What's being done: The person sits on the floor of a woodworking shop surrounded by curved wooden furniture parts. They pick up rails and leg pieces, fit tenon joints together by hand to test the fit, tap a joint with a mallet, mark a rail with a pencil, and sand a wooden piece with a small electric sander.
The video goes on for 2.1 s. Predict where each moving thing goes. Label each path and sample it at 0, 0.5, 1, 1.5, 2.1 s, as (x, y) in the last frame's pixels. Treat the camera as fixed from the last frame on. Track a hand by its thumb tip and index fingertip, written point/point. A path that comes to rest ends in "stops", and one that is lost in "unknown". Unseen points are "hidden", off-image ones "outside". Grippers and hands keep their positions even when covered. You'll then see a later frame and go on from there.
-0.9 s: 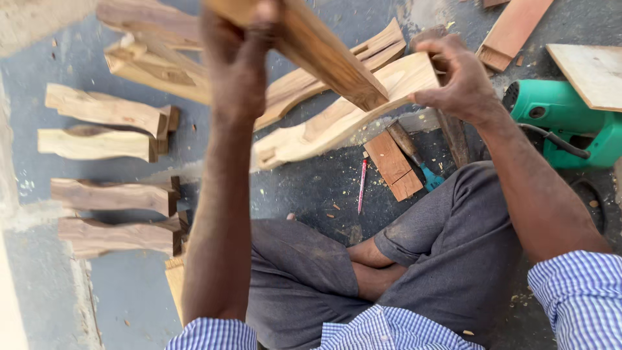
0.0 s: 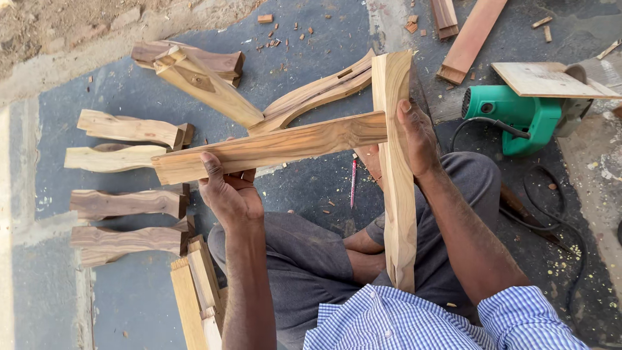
straight brown wooden rail with tenons: (272, 148) (263, 147) (241, 109) (297, 79) (309, 72)
pale curved wooden leg with mortises: (397, 170) (381, 169) (374, 139) (309, 126) (311, 137)
left hand: (200, 157)/(206, 145) (206, 158)/(210, 154) (183, 113)/(184, 105) (309, 84)/(298, 67) (321, 75)/(304, 54)
right hand: (406, 102)/(383, 103) (386, 94)/(357, 106) (389, 82)/(370, 78) (344, 109)/(341, 106) (361, 131)/(356, 110)

